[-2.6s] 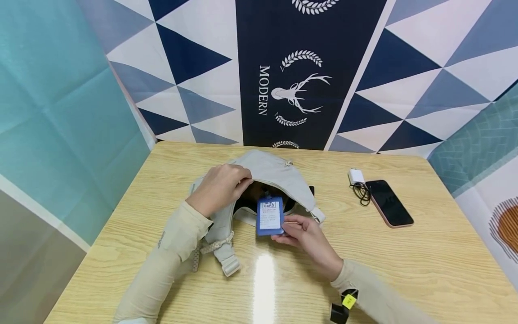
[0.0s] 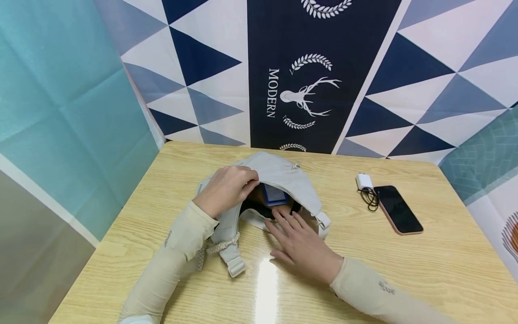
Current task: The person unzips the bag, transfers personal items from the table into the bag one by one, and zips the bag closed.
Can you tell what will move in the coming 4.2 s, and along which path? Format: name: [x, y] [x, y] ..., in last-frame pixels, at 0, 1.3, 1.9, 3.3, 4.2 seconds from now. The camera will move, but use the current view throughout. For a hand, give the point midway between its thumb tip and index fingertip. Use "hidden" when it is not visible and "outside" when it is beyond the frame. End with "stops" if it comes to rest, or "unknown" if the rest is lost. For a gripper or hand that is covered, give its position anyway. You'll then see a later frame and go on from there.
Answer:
black lipstick tube: hidden [317, 205] [328, 198] hidden hidden
left hand: [266, 183] [257, 177] [259, 178] [262, 180] [268, 203]
right hand: [277, 236] [325, 210] [342, 206] [272, 218] [309, 233]

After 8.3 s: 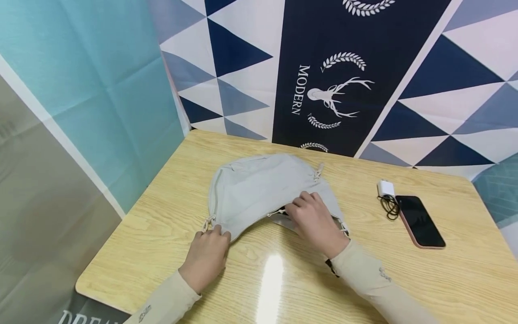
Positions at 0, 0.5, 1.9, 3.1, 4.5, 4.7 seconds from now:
light gray shoulder bag: [270, 188] [273, 192] [282, 195] [289, 196] [297, 201] [297, 201]
left hand: [232, 248] [231, 248] [232, 250] [229, 238] [321, 235] [320, 234]
right hand: [299, 216] [312, 216] [360, 218] [369, 221] [392, 264] [391, 265]

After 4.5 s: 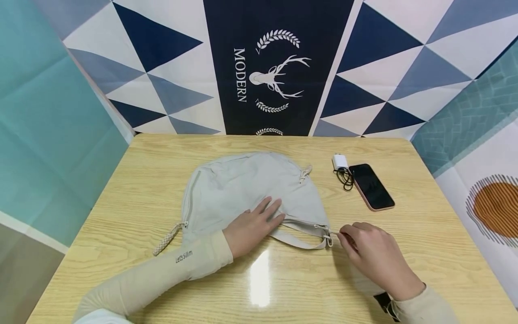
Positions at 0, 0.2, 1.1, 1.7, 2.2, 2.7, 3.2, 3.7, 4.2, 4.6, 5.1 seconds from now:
left hand: [281, 222] [280, 222] [280, 214] [303, 186] [312, 182] [313, 181] [306, 180] [292, 193] [285, 192] [272, 194] [247, 206]
right hand: [347, 237] [347, 238] [329, 222] [321, 194] [314, 192] [318, 193] [318, 191] [318, 193] stops

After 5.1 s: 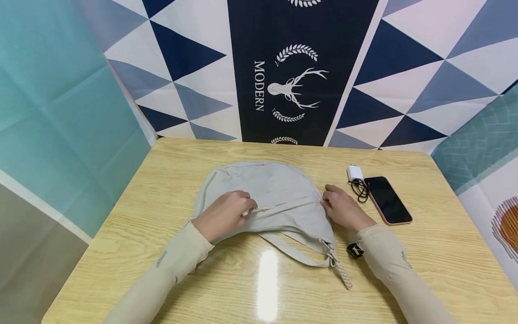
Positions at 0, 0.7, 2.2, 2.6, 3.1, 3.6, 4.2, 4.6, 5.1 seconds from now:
left hand: [260, 211] [225, 229] [207, 230] [242, 215] [267, 209] [266, 218] [261, 197] [262, 167] [266, 169]
right hand: [331, 204] [330, 204] [316, 201] [293, 212] [295, 219] [296, 236] [294, 237] [294, 237] [299, 234]

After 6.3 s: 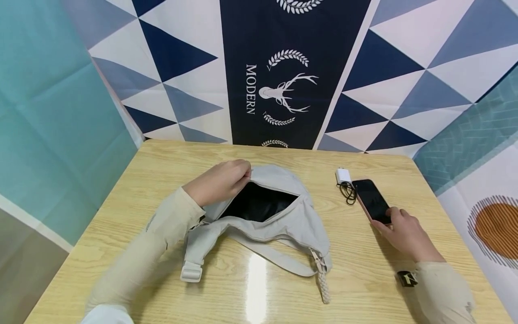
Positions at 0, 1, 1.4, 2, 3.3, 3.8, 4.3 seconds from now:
smartphone in pink case: [373, 202] [373, 204] [378, 207] [389, 215] [320, 222] [298, 218] [290, 218]
right hand: [388, 218] [386, 219] [389, 213] [399, 225] [339, 237] [316, 229] [305, 229]

